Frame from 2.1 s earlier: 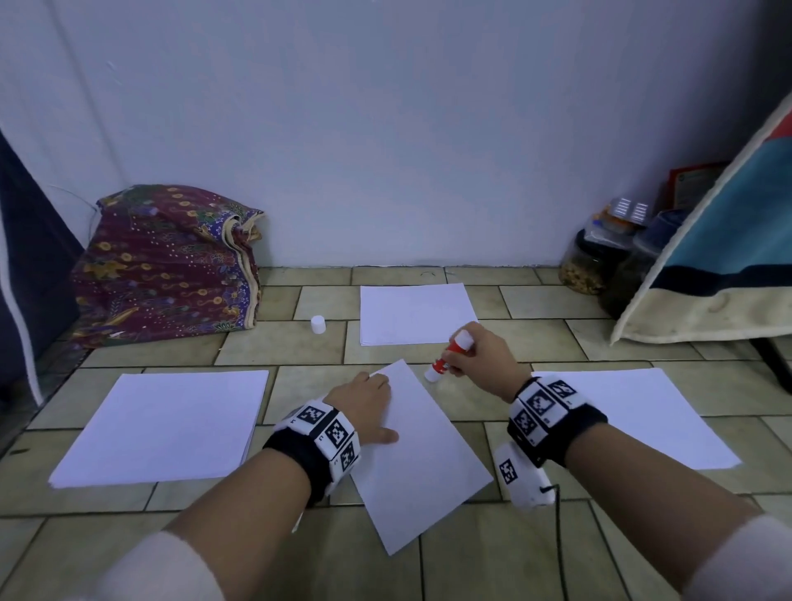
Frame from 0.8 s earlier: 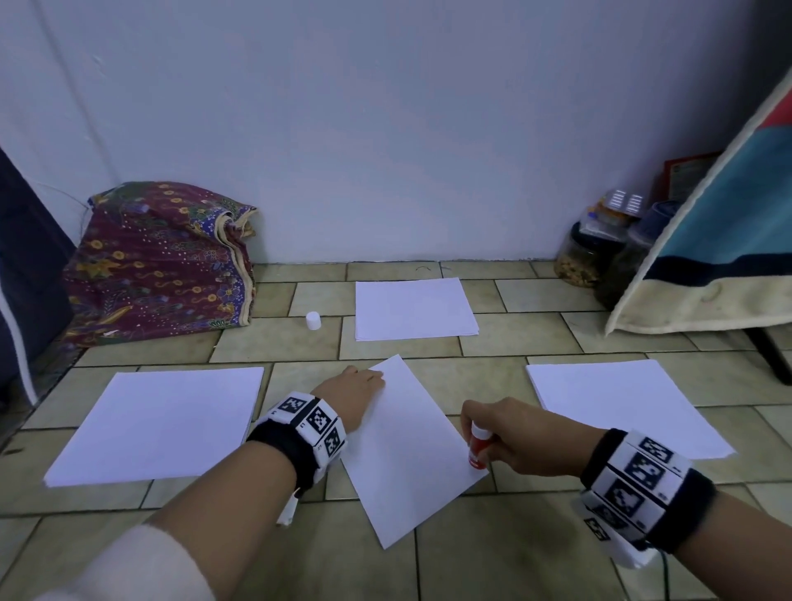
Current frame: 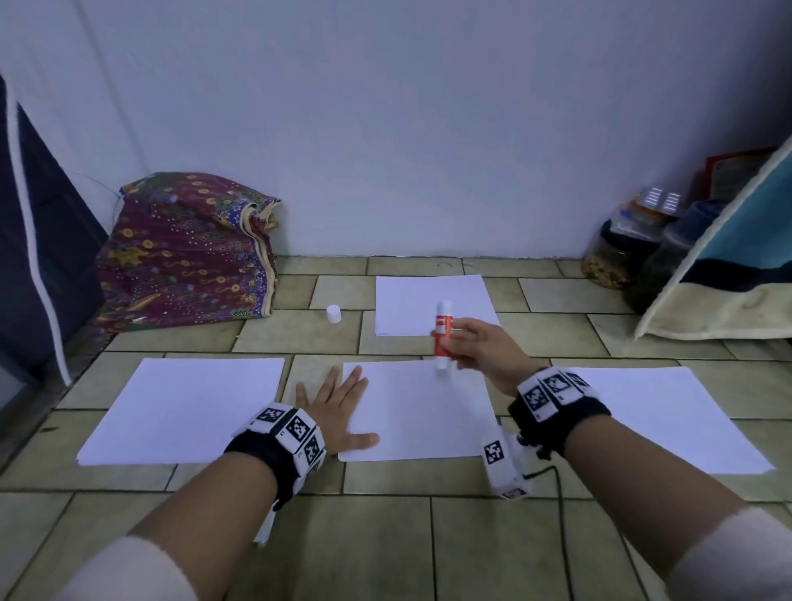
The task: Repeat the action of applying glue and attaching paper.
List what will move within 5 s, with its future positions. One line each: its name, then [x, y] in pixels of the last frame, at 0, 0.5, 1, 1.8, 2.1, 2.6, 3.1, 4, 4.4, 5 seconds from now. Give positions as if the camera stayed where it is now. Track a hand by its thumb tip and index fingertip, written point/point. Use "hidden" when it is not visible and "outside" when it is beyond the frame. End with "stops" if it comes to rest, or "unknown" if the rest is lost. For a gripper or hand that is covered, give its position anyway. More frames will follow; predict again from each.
red and white glue stick: [443, 336] [357, 325] stops
white paper sheet: [656, 416] [656, 416] [656, 416] [656, 416] [653, 420] [651, 406] [527, 357] [441, 398] stops
left hand: [385, 429]/[361, 374] [381, 432]/[357, 368] [397, 436]/[354, 370] [384, 455]/[355, 369] [383, 455]/[356, 371] [384, 457]/[359, 372] [404, 448]/[367, 366] [390, 452]/[361, 369] [391, 452]/[362, 369] [398, 435]/[364, 370]
right hand: [440, 343]/[440, 330] [358, 336]/[364, 322] [357, 330]/[375, 301] [596, 445]/[613, 357] [592, 446]/[616, 371] [633, 399]/[624, 390] [501, 363]/[509, 338] [382, 386]/[419, 370] [383, 387]/[419, 371] [380, 396]/[410, 361]

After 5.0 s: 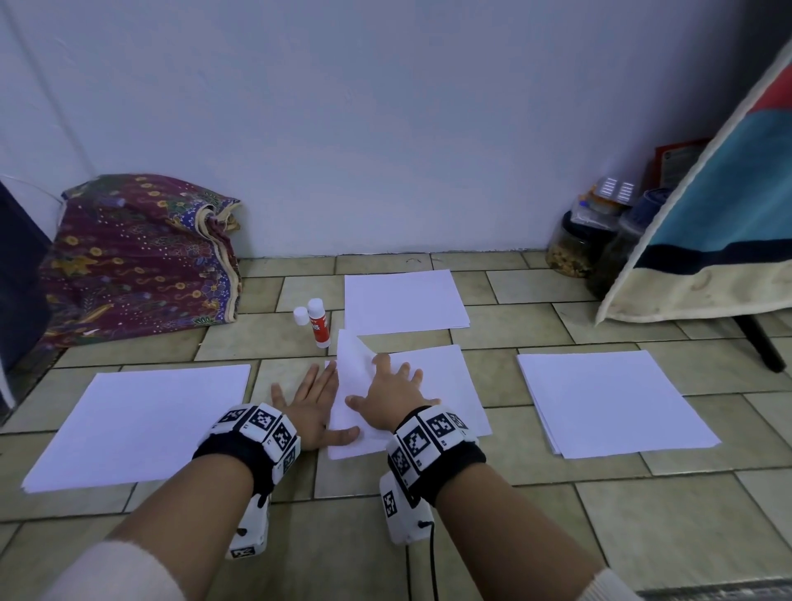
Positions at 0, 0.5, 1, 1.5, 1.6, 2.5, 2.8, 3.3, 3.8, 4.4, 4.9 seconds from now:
white paper sheet: [408, 395] [405, 396] [402, 398] [402, 399] [402, 399] [399, 398] [399, 400] [393, 434] [414, 429] [417, 432] [422, 411]
left hand: [369, 435]/[334, 371] [356, 464]/[334, 366] [354, 438]/[321, 360] [354, 438]/[330, 367] [350, 450]/[329, 367] [349, 451]/[328, 365] [342, 447]/[328, 366] [361, 400]/[355, 380] [381, 431]/[349, 371] [379, 434]/[349, 370] [371, 441]/[351, 371]
right hand: [350, 396]/[380, 358] [347, 406]/[372, 363] [367, 412]/[364, 369] [361, 416]/[369, 366] [363, 418]/[370, 366] [420, 390]/[433, 347] [435, 395]/[456, 350] [413, 395]/[433, 377] [378, 427]/[357, 370] [405, 391]/[418, 353] [365, 408]/[363, 378]

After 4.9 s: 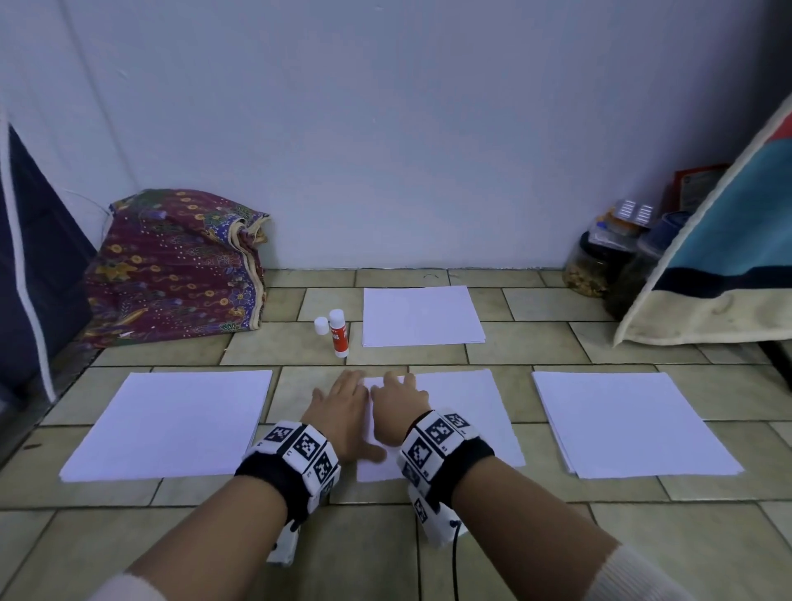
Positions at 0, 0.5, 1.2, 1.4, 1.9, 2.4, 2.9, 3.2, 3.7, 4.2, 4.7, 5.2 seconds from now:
white paper sheet: [437, 423] [433, 422] [412, 446] [427, 458] [431, 449] [438, 457] [428, 431] [429, 432] [430, 432] [429, 431] [438, 388] [435, 300]
left hand: [386, 451]/[368, 381] [384, 453]/[360, 380] [388, 411]/[362, 408] [394, 432]/[374, 380] [392, 437]/[376, 379] [391, 413]/[370, 397] [371, 459]/[365, 380] [362, 484]/[361, 383] unknown
right hand: [381, 418]/[379, 389] [426, 397]/[422, 378] [447, 396]/[446, 387] [394, 421]/[401, 396] [419, 405]/[419, 390] [436, 423]/[444, 382] [388, 442]/[381, 387] [459, 471]/[442, 384] [486, 475]/[486, 371] [486, 407]/[484, 379] [495, 403]/[482, 387] [485, 315]/[475, 300]

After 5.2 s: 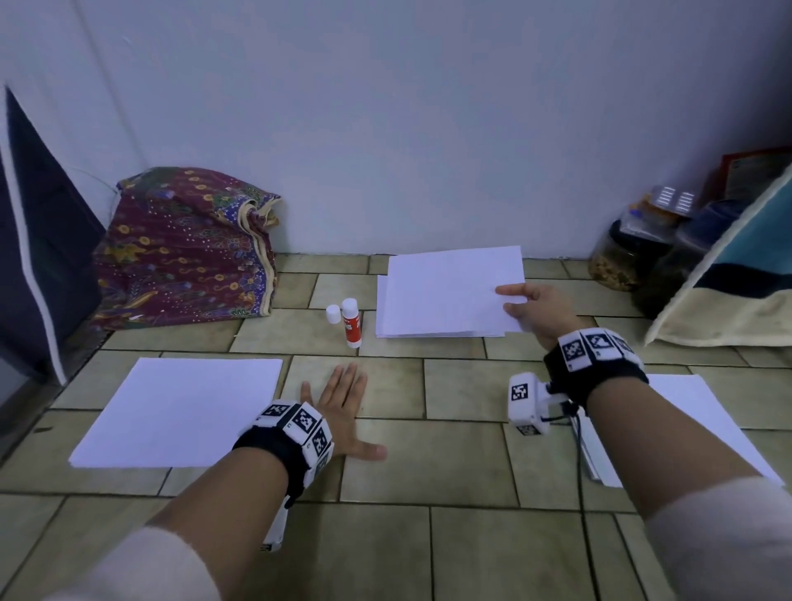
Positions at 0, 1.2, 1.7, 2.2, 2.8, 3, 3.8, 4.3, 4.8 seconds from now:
white paper sheet: [453, 291] [433, 305] stops
white paper sheet: [183, 411] [183, 411] [183, 411] [183, 411] [183, 411] [184, 409] [196, 400] [379, 428] [382, 424]
left hand: [401, 456]/[361, 371] [379, 457]/[360, 374] [379, 456]/[359, 374] [382, 453]/[358, 372] [296, 423]/[261, 348] [261, 447]/[213, 365] [280, 387]/[271, 379] [460, 448]/[404, 427] [398, 465]/[393, 387]
right hand: [506, 308]/[496, 292] [482, 316]/[473, 308] [456, 357]/[487, 329] [482, 486]/[510, 379] [479, 486]/[510, 378] [481, 485]/[510, 378] [479, 486]/[509, 379] [481, 487]/[508, 378] [467, 398]/[509, 383]

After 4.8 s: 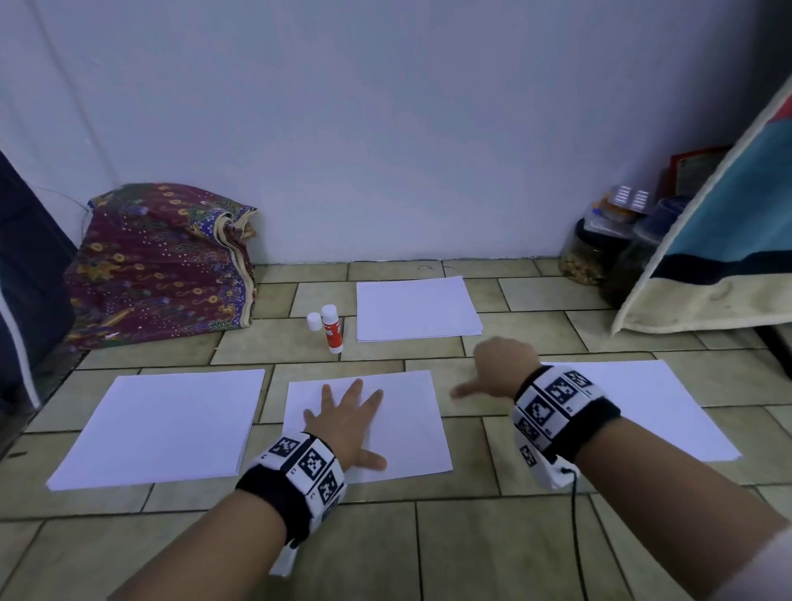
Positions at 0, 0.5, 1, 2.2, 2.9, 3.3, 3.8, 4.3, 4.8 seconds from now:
red and white glue stick: [332, 330] [332, 330] [380, 324] [414, 333] [425, 362] [461, 383] [456, 348] [397, 330] [421, 368]
white paper sheet: [366, 426] [367, 429] [366, 428] [375, 428] [374, 429] [376, 431] [391, 440] [389, 431] [390, 429]
left hand: [384, 464]/[376, 389] [386, 466]/[377, 392] [385, 466]/[379, 390] [378, 432]/[388, 375] [376, 434]/[385, 371] [379, 435]/[408, 379] [406, 439]/[412, 380] [402, 431]/[373, 365] [407, 435]/[380, 372]
right hand: [448, 395]/[487, 378] [337, 327]/[347, 312] [363, 315]/[370, 313] [403, 335]/[411, 325] [427, 364]/[420, 354] [456, 384]/[455, 371] [450, 334]/[455, 345] [389, 333]/[394, 326] [421, 376]/[418, 365]

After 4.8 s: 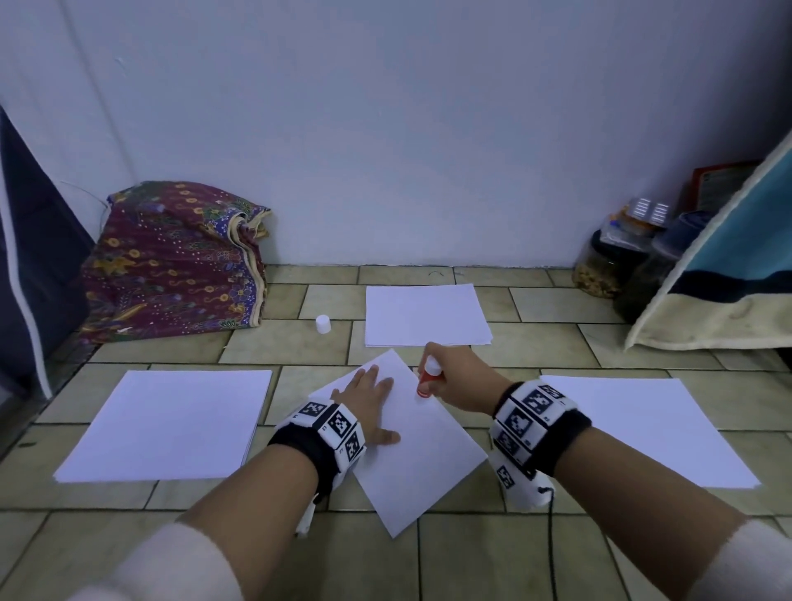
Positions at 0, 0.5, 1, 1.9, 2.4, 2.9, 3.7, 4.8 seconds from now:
red and white glue stick: [428, 377] [478, 430] [485, 360] [427, 367] [474, 397] [463, 358] [413, 365] [522, 340]
white paper sheet: [395, 436] [395, 436] [395, 442] [388, 447] [389, 451] [398, 459] [411, 447] [409, 431]
left hand: [412, 444]/[387, 378] [399, 435]/[399, 381] [401, 427]/[423, 401] [405, 450]/[396, 382] [393, 448]/[389, 382] [401, 450]/[416, 394] [394, 439]/[385, 378] [375, 460]/[360, 394]
right hand: [428, 384]/[426, 373] [478, 441]/[475, 431] [479, 350]/[482, 354] [422, 372]/[425, 355] [469, 399]/[473, 390] [458, 351]/[465, 350] [409, 371]/[412, 357] [519, 332]/[514, 331]

